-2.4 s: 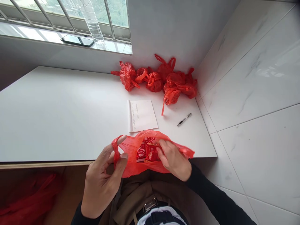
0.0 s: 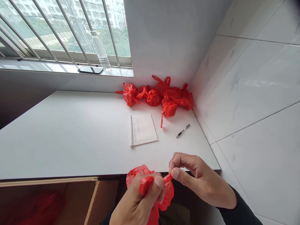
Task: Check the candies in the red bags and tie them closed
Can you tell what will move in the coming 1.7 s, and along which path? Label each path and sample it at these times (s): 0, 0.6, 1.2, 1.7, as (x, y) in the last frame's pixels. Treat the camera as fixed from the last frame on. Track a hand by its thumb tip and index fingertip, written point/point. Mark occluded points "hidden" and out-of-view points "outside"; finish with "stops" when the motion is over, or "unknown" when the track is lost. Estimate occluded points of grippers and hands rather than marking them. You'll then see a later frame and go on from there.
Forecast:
red plastic candy bag: (150, 189) (160, 183) (152, 176) (149, 165)
left hand: (161, 176)/(159, 200) (145, 184)/(168, 175) (143, 172)/(140, 190) (123, 172)/(115, 184)
right hand: (172, 172)/(175, 181) (162, 160)/(150, 161) (159, 163)/(158, 167) (171, 146)/(171, 153)

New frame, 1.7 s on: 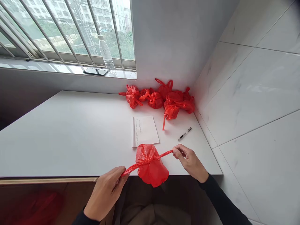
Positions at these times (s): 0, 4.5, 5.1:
red plastic candy bag: (187, 106) (181, 111) (156, 146)
right hand: (173, 148)/(173, 155) (187, 108)/(185, 113) (164, 154)/(161, 144)

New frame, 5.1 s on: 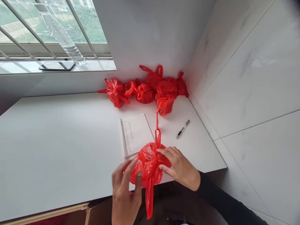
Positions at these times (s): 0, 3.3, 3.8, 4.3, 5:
red plastic candy bag: (150, 164) (153, 177) (145, 187) (147, 185) (148, 186)
right hand: (162, 165)/(157, 152) (152, 218)/(142, 186) (163, 178)/(151, 172) (160, 177)/(152, 167) (172, 176)/(162, 169)

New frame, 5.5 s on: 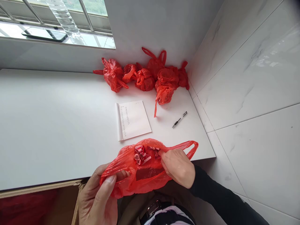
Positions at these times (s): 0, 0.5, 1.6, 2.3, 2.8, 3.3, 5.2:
red plastic candy bag: (140, 167) (141, 167) (149, 171) (150, 171) (147, 170) (153, 170) hidden
left hand: (115, 173)/(120, 169) (91, 181)/(105, 178) (140, 148)/(150, 143) (141, 161)/(151, 153) (127, 175)/(132, 156) (144, 173)/(148, 164) (34, 139)/(36, 137)
right hand: (165, 158)/(164, 162) (185, 150)/(185, 144) (171, 160)/(168, 162) (148, 155)/(142, 156) (162, 143)/(161, 146) (178, 145)/(176, 138) (167, 150)/(164, 149)

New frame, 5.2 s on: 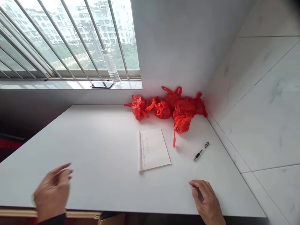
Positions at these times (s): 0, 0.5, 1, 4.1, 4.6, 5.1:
red plastic candy bag: (139, 107) (139, 107) (151, 140) (172, 193) (166, 192) (165, 198)
left hand: (87, 159)/(88, 156) (140, 114)/(138, 112) (160, 161)/(157, 145) unknown

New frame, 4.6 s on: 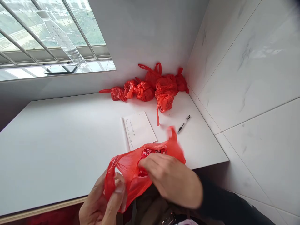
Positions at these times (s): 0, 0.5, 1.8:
right hand: (154, 176)/(143, 177) (152, 160)/(151, 155) (147, 182)/(142, 178)

